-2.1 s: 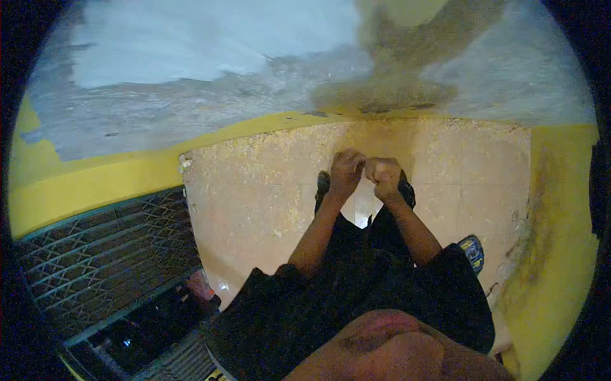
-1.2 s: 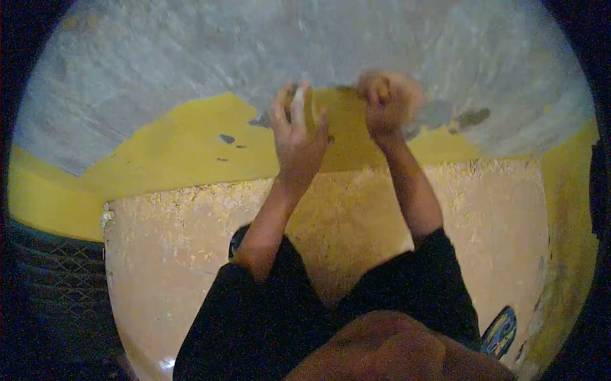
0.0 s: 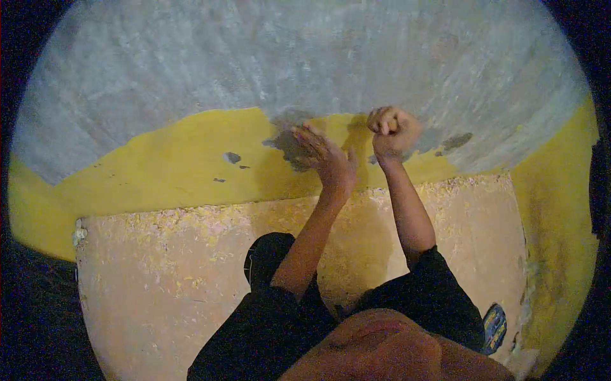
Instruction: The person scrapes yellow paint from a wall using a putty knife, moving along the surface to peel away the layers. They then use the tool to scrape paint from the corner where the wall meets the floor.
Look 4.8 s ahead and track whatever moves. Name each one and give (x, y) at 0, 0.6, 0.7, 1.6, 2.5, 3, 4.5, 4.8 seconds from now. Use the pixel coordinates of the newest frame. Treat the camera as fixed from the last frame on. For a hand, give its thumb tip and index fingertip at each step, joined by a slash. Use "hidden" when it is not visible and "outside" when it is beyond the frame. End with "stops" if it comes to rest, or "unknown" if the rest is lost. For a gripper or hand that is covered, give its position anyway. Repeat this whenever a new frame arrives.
putty knife with yellow handle: (372, 124) (344, 170) (322, 166) (302, 182) (287, 182) (273, 179) (336, 176) (396, 189)
left hand: (351, 143)/(307, 125) (321, 158)/(335, 164) (300, 153)/(309, 153) (289, 167)/(292, 169) (279, 165)/(279, 171) (264, 164)/(267, 172) (346, 163)/(337, 161) (400, 184)/(393, 179)
right hand: (389, 105)/(380, 124) (398, 177)/(382, 182) (371, 173)/(353, 169) (307, 191)/(311, 190) (288, 191)/(284, 202) (271, 191)/(267, 198) (327, 191)/(317, 187) (372, 202)/(360, 206)

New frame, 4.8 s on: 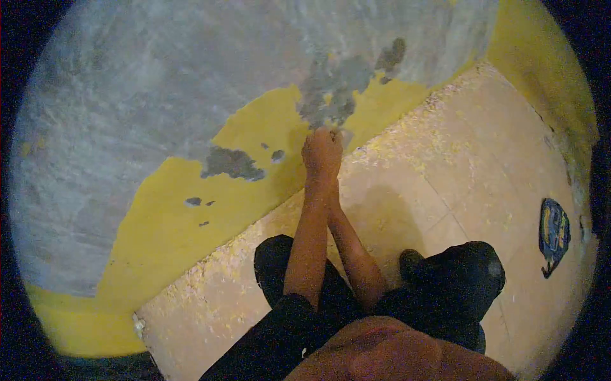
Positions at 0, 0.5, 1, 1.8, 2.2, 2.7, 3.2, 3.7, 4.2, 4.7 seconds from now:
putty knife with yellow handle: (341, 143) (376, 138) (407, 129) (491, 133) (508, 126) (492, 70) (446, 77) (433, 63) (426, 71) (437, 64)
left hand: (339, 135)/(331, 135) (377, 116)/(366, 119) (409, 115)/(397, 102) (495, 115)/(489, 112) (502, 112)/(499, 112) (482, 83)/(480, 84) (408, 104)/(402, 106) (413, 114)/(405, 110) (405, 103)/(404, 96) (409, 97)/(403, 97)
right hand: (325, 170)/(318, 180) (361, 158)/(364, 165) (394, 148)/(390, 150) (481, 142)/(479, 148) (512, 139)/(508, 143) (508, 50)/(503, 52) (465, 73)/(459, 79) (444, 55)/(438, 65) (436, 62)/(431, 72) (447, 63)/(443, 71)

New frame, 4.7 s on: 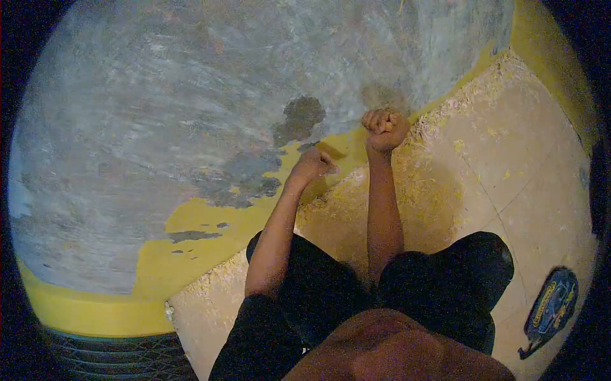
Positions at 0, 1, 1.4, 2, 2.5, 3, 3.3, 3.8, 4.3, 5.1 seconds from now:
putty knife with yellow handle: (364, 122) (337, 141) (332, 143) (334, 144) (336, 135) (334, 139) (341, 138) (359, 146) (348, 172) (330, 163)
left hand: (335, 169)/(328, 168) (329, 172)/(325, 158) (325, 172)/(320, 159) (324, 179)/(323, 163) (325, 178)/(319, 161) (323, 177)/(314, 164) (329, 174)/(319, 163) (342, 139)/(360, 150) (343, 158)/(337, 158) (325, 156)/(322, 155)
right hand: (384, 115)/(379, 130) (356, 126)/(354, 143) (348, 135)/(344, 148) (351, 130)/(346, 142) (364, 123)/(359, 138) (360, 126)/(359, 142) (371, 127)/(361, 138) (404, 149)/(392, 146) (351, 175)/(344, 177) (324, 177)/(312, 172)

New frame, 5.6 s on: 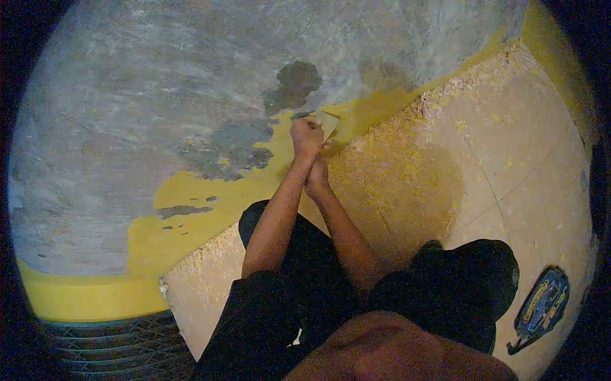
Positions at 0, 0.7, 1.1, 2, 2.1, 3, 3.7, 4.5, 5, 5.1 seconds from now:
putty knife with yellow handle: (325, 132) (342, 127) (334, 135) (341, 127) (339, 127) (336, 134) (331, 139) (342, 134) (349, 122) (350, 121)
left hand: (320, 123)/(321, 124) (334, 114)/(335, 122) (324, 123)/(321, 127) (329, 117)/(334, 128) (328, 118)/(333, 128) (333, 124)/(326, 130) (330, 124)/(323, 132) (332, 119)/(328, 135) (334, 113)/(338, 121) (332, 113)/(337, 121)
right hand: (317, 146)/(303, 144) (345, 132)/(346, 148) (333, 140)/(330, 160) (340, 130)/(349, 147) (339, 133)/(348, 151) (335, 139)/(319, 149) (332, 141)/(327, 163) (341, 132)/(346, 147) (347, 126)/(364, 135) (347, 127)/(364, 136)

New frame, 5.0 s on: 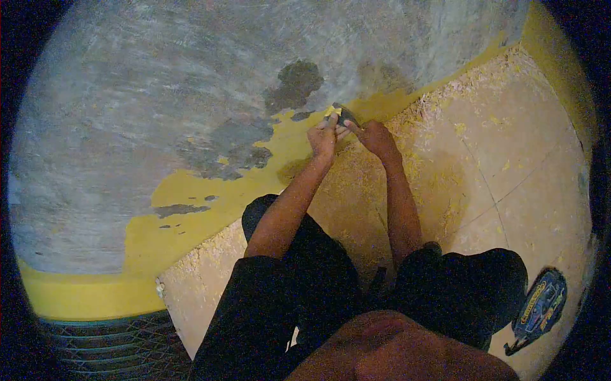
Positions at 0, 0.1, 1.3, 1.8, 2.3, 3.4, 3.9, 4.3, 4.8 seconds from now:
putty knife with yellow handle: (349, 122) (350, 122) (323, 142) (323, 144) (326, 144) (340, 130) (313, 149) (316, 149) (326, 142)
left hand: (335, 113)/(338, 121) (333, 113)/(338, 121) (323, 131)/(315, 137) (320, 129)/(311, 133) (323, 126)/(319, 136) (322, 122)/(327, 129) (307, 133)/(302, 142) (308, 134)/(305, 145) (310, 129)/(312, 138)
right hand: (347, 126)/(364, 136) (347, 127)/(364, 137) (320, 151)/(313, 148) (315, 149)/(312, 163) (322, 147)/(322, 160) (337, 133)/(352, 136) (305, 155)/(299, 166) (302, 160)/(308, 158) (322, 144)/(325, 142)

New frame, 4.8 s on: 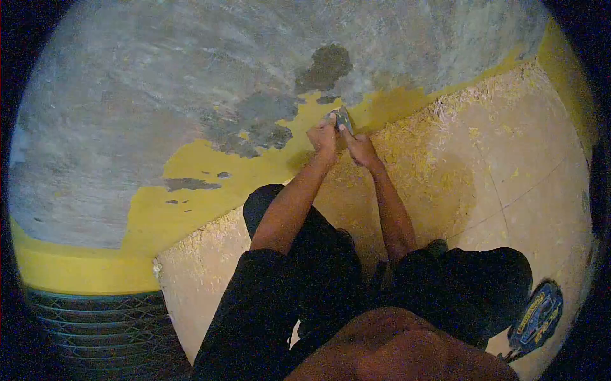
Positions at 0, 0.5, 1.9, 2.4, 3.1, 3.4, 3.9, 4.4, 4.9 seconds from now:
putty knife with yellow handle: (347, 129) (356, 120) (345, 127) (356, 119) (343, 131) (344, 127) (355, 116) (331, 128) (333, 131)
left hand: (332, 114)/(333, 124) (335, 112)/(340, 120) (335, 112)/(329, 124) (341, 107)/(343, 119) (339, 112)/(331, 121) (339, 110)/(332, 121) (337, 104)/(341, 113) (321, 118)/(319, 123) (329, 113)/(321, 124)
right hand: (344, 129)/(346, 128) (351, 121)/(363, 120) (343, 123)/(342, 144) (349, 121)/(364, 123) (341, 130)/(326, 133) (347, 123)/(339, 146) (347, 116)/(359, 131) (331, 133)/(319, 136) (324, 135)/(318, 147)

